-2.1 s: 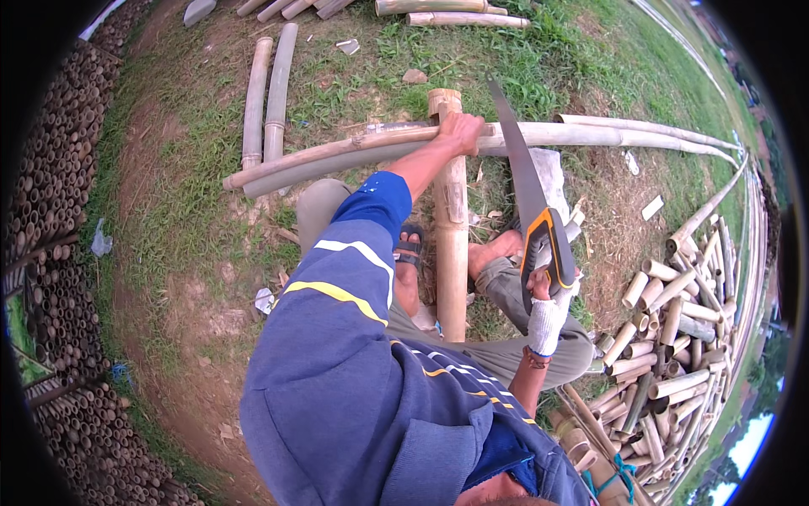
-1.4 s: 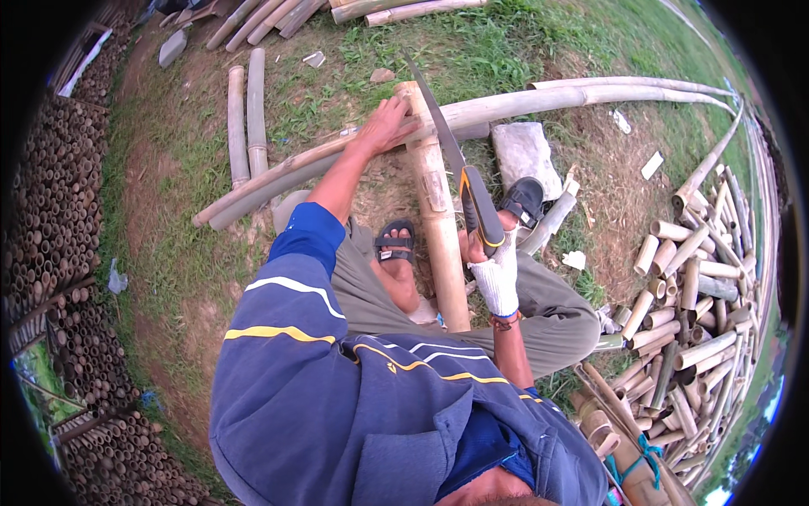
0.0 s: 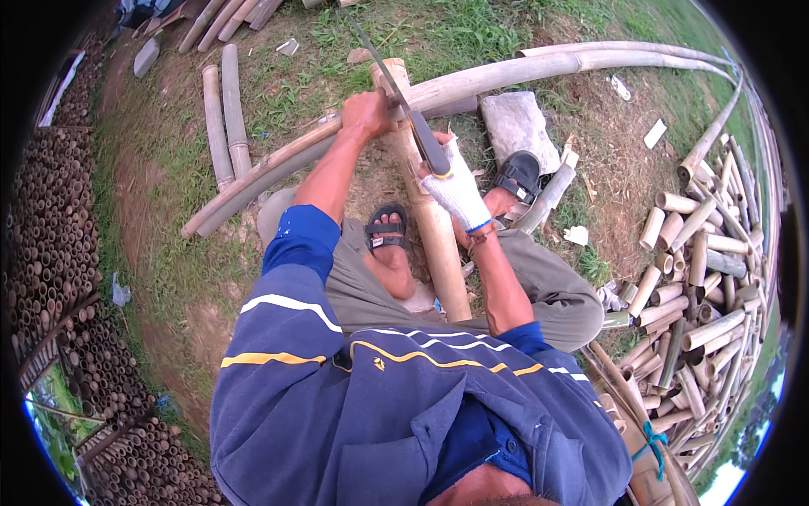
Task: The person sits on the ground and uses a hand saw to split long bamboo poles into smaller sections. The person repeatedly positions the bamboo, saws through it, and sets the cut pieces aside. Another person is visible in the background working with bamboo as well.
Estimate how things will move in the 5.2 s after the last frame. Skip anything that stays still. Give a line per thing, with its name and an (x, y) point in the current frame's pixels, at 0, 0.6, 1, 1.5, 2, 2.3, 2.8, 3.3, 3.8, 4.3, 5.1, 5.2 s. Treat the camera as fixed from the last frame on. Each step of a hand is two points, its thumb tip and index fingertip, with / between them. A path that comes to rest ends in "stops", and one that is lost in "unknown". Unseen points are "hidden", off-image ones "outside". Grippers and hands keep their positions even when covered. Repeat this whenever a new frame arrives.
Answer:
hand saw with black and orange handle: (402, 101) (401, 102) (424, 149) (403, 100) (397, 107) (383, 112) (420, 204) (403, 164) (371, 91) (388, 115) (377, 97) (396, 148)
thin bamboo measuring stick: (288, 151) (287, 148) (286, 153) (282, 169) (269, 150) stops
left hand: (396, 127)/(385, 107) (393, 123)/(384, 102) (396, 128)/(383, 107) (394, 143)/(381, 127) (393, 125)/(382, 102) (373, 128)/(366, 110) (378, 139)/(368, 116) (376, 135)/(363, 111) (382, 125)/(367, 104) stops
right hand: (420, 169)/(427, 139) (414, 167)/(421, 134) (439, 222)/(446, 192) (421, 165)/(429, 135) (412, 164)/(424, 132) (396, 162)/(403, 128) (441, 287)/(451, 249) (417, 228)/(427, 191) (402, 161)/(411, 124) (416, 195)/(425, 158) (384, 142)/(396, 113) (408, 205)/(418, 170)

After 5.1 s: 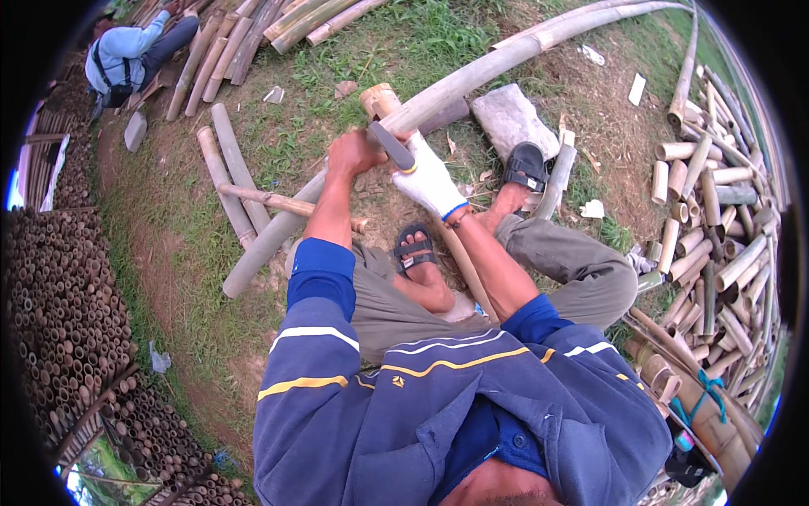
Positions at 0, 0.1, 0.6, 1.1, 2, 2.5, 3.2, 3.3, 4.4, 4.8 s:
hand saw with black and orange handle: (377, 130) (407, 174) (368, 120) (412, 169) (388, 149) (391, 137) (374, 122) (367, 127) (399, 165) (403, 167)
right hand: (395, 171)/(398, 141) (432, 226)/(433, 190) (393, 167)/(396, 137) (440, 223)/(441, 188) (409, 199)/(412, 166) (414, 184)/(415, 153) (416, 177)/(412, 148) (408, 175)/(404, 145) (439, 223)/(435, 184) (446, 231)/(443, 192)

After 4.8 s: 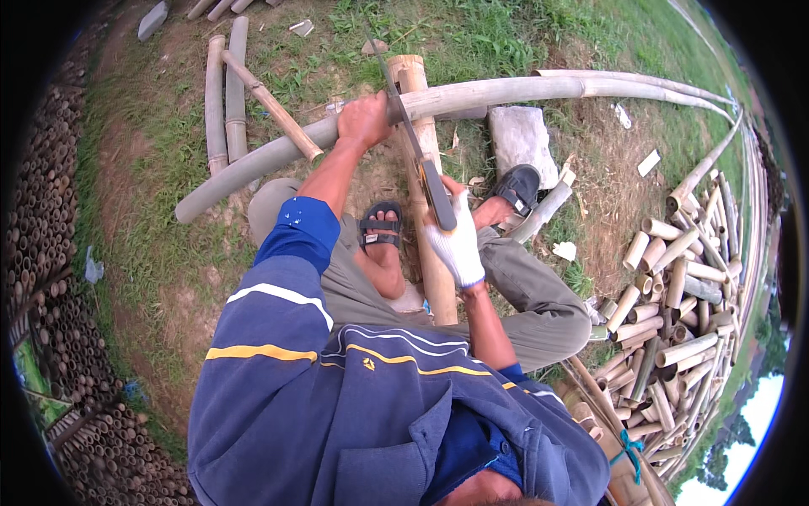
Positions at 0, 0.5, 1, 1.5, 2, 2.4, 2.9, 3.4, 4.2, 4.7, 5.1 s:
hand saw with black and orange handle: (413, 139) (439, 221) (409, 137) (404, 87) (421, 171) (425, 195) (398, 114) (415, 145) (407, 108) (428, 174) (433, 203)
right hand: (429, 219)/(442, 179) (448, 305)/(463, 269) (428, 214)/(439, 178) (415, 143)/(425, 111) (433, 240)/(446, 204) (433, 259)/(446, 224) (409, 168)/(420, 135) (422, 205)/(435, 172) (407, 169)/(423, 142) (426, 249)/(442, 213) (431, 285)/(448, 246)

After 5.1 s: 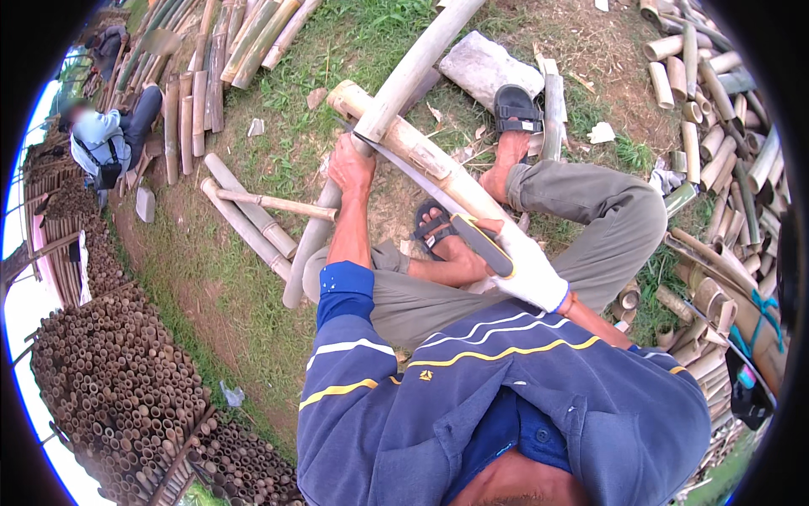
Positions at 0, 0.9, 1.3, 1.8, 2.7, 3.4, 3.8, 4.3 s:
hand saw with black and orange handle: (432, 190) (389, 169) (390, 166) (390, 170) (381, 171) (430, 166) (534, 106) (540, 121)
long bamboo pole: (437, 38) (460, 7) (460, 7) (460, 7) (460, 7) (460, 7) (463, 1) outside
short grey-green bamboo section: hidden (303, 181) (207, 219) (290, 260) (233, 245) (234, 221) stops
left hand: (371, 152)/(351, 138) (326, 141)/(295, 130) (137, 237)/(127, 239) (282, 317)/(288, 316) (252, 275)/(266, 280) (323, 134)/(309, 125) (393, 134)/(368, 113) (354, 154)/(342, 131)
right hand: (480, 257)/(471, 215) (430, 230)/(424, 203) (435, 228)/(425, 194) (442, 230)/(428, 193) (438, 237)/(421, 206) (508, 241)/(511, 190) (571, 200)/(596, 161) (579, 204)/(598, 174)

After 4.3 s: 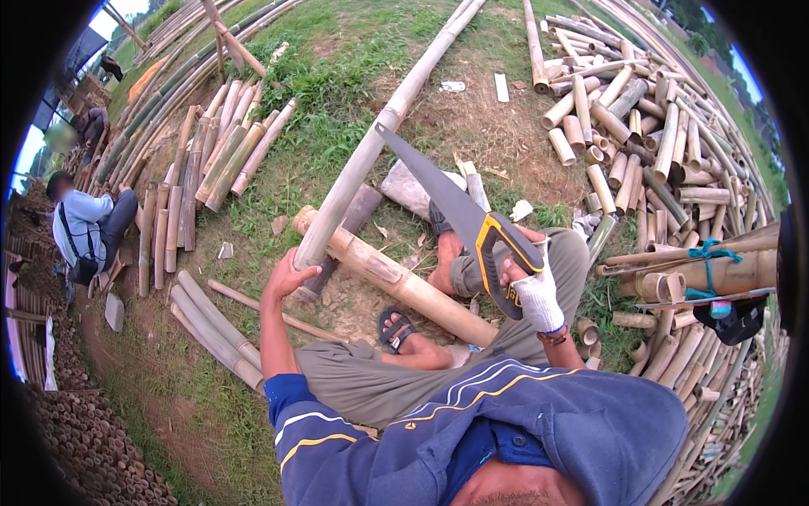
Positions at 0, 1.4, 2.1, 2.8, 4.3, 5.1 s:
hand saw with black and orange handle: (461, 209) (509, 185) (521, 198) (513, 187) stops
thin bamboo measuring stick: (276, 314) (276, 314) (276, 314) (259, 310) (248, 474) (345, 169)
long bamboo pole: (386, 124) (396, 109) (368, 176) (371, 163) stops
left hand: (320, 271)/(306, 253) (325, 273)/(307, 253) (282, 390)/(258, 388) (335, 341)/(329, 345) (302, 448)/(321, 443) (314, 255)/(302, 240)
right hand: (505, 260)/(514, 233) (475, 236)/(480, 225) (482, 250)/(485, 238) (484, 244)/(485, 232) (475, 244)/(475, 232) (413, 310)/(421, 276)

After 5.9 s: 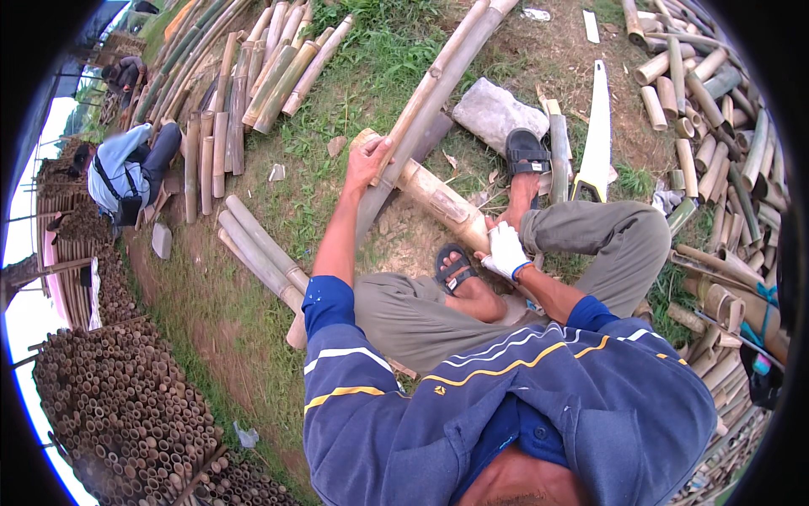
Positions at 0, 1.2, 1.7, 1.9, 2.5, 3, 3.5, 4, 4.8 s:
thin bamboo measuring stick: (421, 91) (377, 102) (436, 150) (433, 160) (478, 142) (380, 242) (398, 241) (317, 233) (331, 252)
left hand: (393, 139)/(390, 140) (394, 164)/(381, 159) (478, 205)/(452, 192) (490, 226)/(464, 206) (476, 210)/(466, 194) (446, 186)/(438, 182) (486, 230)/(458, 217) (359, 208)/(330, 197) (365, 212)/(348, 202)
right hand: (478, 255)/(489, 215) (483, 247)/(493, 218) (501, 198)/(485, 203) (498, 189)/(475, 197) (511, 222)/(507, 216) (529, 255)/(515, 233) (545, 202)/(530, 183) (587, 176)/(595, 158) (559, 201)/(561, 183)

